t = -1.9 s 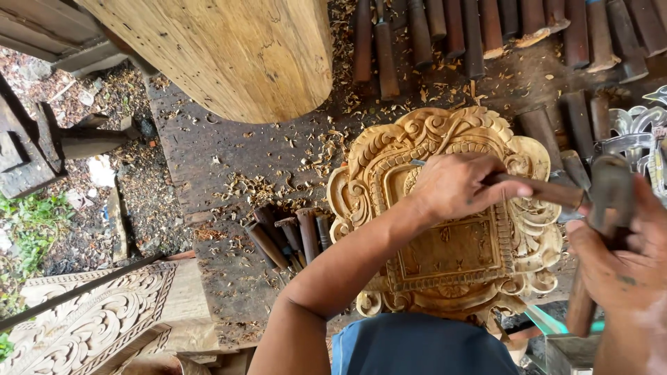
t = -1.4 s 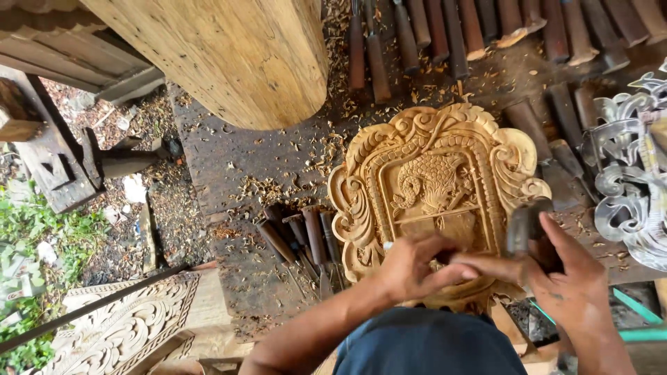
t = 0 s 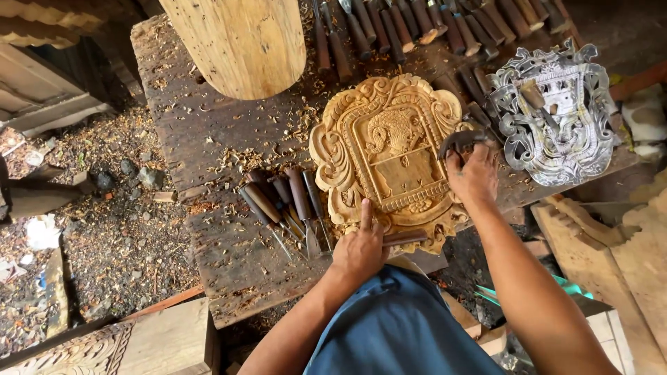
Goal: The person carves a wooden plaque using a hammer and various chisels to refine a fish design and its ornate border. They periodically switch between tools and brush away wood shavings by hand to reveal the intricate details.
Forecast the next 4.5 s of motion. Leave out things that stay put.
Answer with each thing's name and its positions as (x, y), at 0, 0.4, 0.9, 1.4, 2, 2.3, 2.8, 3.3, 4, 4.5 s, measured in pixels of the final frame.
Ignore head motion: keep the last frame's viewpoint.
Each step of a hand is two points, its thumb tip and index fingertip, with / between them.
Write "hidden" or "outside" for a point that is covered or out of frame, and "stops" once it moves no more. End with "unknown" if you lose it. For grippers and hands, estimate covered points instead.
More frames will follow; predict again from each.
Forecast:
claw hammer with wooden handle: (468, 167) (473, 160) (483, 156) (493, 165) (462, 191) (433, 195) (366, 227) (242, 272) (251, 276) (256, 284)
narrow chisel with reddish-brown handle: (384, 242) (401, 216) (402, 199) (404, 212) (316, 263) (228, 237) (240, 229) (249, 230) stops
flat chisel with dark olive-brown handle: hidden hidden hidden hidden hidden (253, 201) (253, 201) (253, 201) (257, 200) (349, 184)
left hand: (385, 247)/(382, 226) (401, 233)/(384, 215) (403, 225)/(386, 219) (397, 232)/(388, 226) (331, 254)/(316, 247) (241, 232)/(235, 233) (249, 225)/(236, 220) (195, 280)/(192, 270) (237, 270)/(212, 269) (290, 237)/(282, 229)
right hand: (454, 155)/(481, 142) (454, 153)/(474, 137) (472, 162)/(481, 141) (480, 171)/(490, 150) (449, 195)/(461, 176) (423, 202)/(431, 183) (365, 239)/(362, 219) (229, 270)/(223, 260) (243, 195)/(244, 191) (359, 183)/(354, 173)

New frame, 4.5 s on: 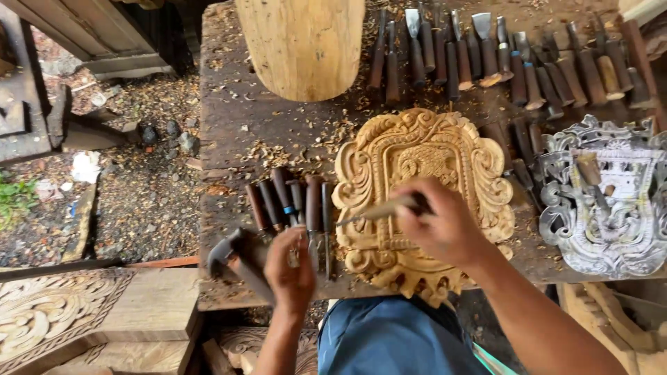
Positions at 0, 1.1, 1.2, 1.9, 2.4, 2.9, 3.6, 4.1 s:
flat chisel with dark olive-brown handle: (388, 208) (543, 178) (539, 177) (543, 167) (543, 158) (537, 150) (527, 149) (535, 163)
left hand: (307, 240)/(302, 231) (552, 179)/(554, 148) (549, 177)/(548, 144) (547, 154)/(542, 129) (546, 143)/(537, 120) (541, 138)/(533, 116) (524, 139)/(523, 117) (547, 162)/(537, 122)
right hand: (396, 209)/(395, 197) (563, 197)/(549, 183) (562, 195)/(546, 180) (573, 178)/(556, 166) (569, 167)/(554, 160) (559, 154)/(542, 148) (557, 159)/(538, 151) (568, 172)/(551, 156)

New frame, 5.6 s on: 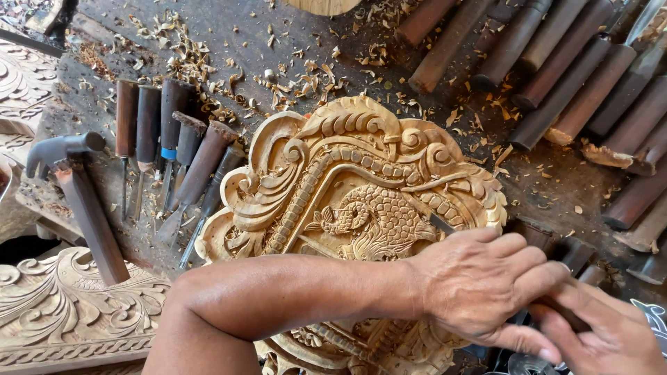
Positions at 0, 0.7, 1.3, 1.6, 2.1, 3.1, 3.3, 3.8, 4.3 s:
flat chisel with dark olive-brown handle: (518, 281) (509, 272) (497, 259) (511, 286) (513, 290) (516, 227) (522, 267) (496, 360) (626, 285)
left hand: (549, 362)/(551, 269) (549, 351)/(538, 266) (551, 330)/(533, 255) (541, 361)/(562, 293) (543, 369)/(558, 289) (546, 335)/(547, 234) outside/(582, 316) outside (436, 288)/(446, 218)
right hand: (541, 310)/(538, 278) (538, 318)/(535, 274) (531, 299)/(525, 261) (530, 321)/(533, 295) (541, 336)/(547, 295) (573, 274)/(539, 240) (611, 306)/(561, 288) outside/(502, 373) outside/(652, 243)

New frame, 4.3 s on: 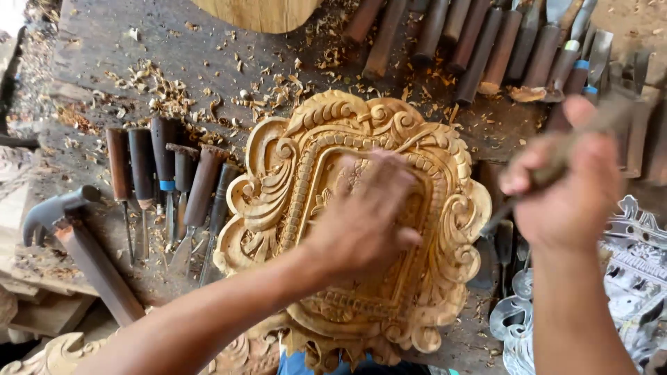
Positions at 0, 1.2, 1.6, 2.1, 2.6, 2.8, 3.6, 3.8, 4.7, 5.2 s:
flat chisel with dark olive-brown handle: (554, 167) (338, 92) (347, 94) (362, 90) (394, 89) (406, 95) (422, 97) (422, 99) (408, 321) (392, 316)
left hand: (427, 225)/(417, 164) (307, 73)/(310, 56) (318, 75)/(325, 59) (333, 66)/(339, 48) (373, 41)/(374, 20) (393, 40)/(402, 31) (429, 52)/(424, 10) (430, 54)/(424, 10) (413, 267)/(431, 263) (402, 354)/(405, 333)
right hand: (587, 156)/(559, 131) (330, 105)/(330, 61) (338, 107)/(338, 63) (348, 99)/(353, 54) (381, 74)/(392, 39) (393, 71)/(397, 40) (423, 71)/(434, 48) (424, 68)/(436, 47) (401, 354)/(416, 330) (374, 357)/(372, 342)

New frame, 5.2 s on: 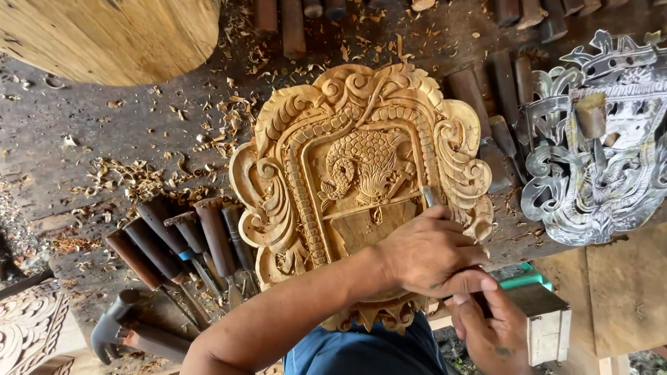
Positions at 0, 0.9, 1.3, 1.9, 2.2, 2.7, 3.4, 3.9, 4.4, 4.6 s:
flat chisel with dark olive-brown handle: (456, 255) (452, 245) (450, 229) (455, 228) (453, 213) (454, 210) (463, 214) (455, 200) (470, 187) (475, 184)
left hand: (484, 285)/(476, 264) (489, 270)/(465, 257) (488, 254)/(464, 250) (497, 246)/(469, 243) (499, 230)/(472, 230) (499, 217)/(471, 220) (502, 223)/(476, 220) (503, 207)/(478, 208) (515, 182)/(492, 184) (521, 177)/(495, 182)
right hand: (460, 296)/(451, 285) (455, 281)/(448, 272) (449, 272)/(445, 266) (456, 273)/(450, 262) (455, 256)/(448, 249) (453, 254)/(448, 244) (469, 255)/(457, 240) (465, 243)/(455, 235) (491, 225)/(474, 218) (497, 222)/(484, 213)

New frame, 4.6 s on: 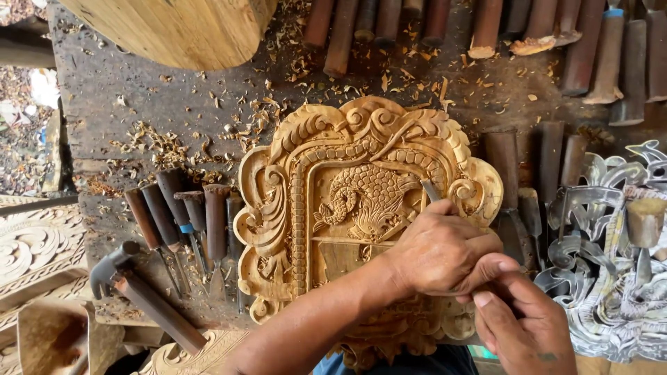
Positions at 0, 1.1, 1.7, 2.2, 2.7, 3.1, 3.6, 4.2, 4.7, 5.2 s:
flat chisel with dark olive-brown handle: (469, 253) (558, 165) (304, 119) (305, 109) (300, 108) (499, 90) (551, 206) (534, 177) (531, 166) (528, 166)
left hand: (510, 269)/(486, 261) (455, 238)/(445, 180) (304, 130)/(246, 90) (307, 116)/(259, 87) (306, 117)/(262, 84) (316, 115)/(309, 91) (538, 223)/(556, 190) (553, 198)/(535, 170) (556, 185)/(536, 151) (553, 181)/(535, 146)
right hand: (482, 298)/(472, 284) (594, 171)/(568, 122) (303, 132)/(281, 88) (307, 123)/(289, 85) (301, 122)/(285, 81) (521, 93)/(528, 53) (601, 227)/(589, 194) (568, 186)/(556, 164) (566, 175)/(548, 154) (560, 167)/(541, 147)

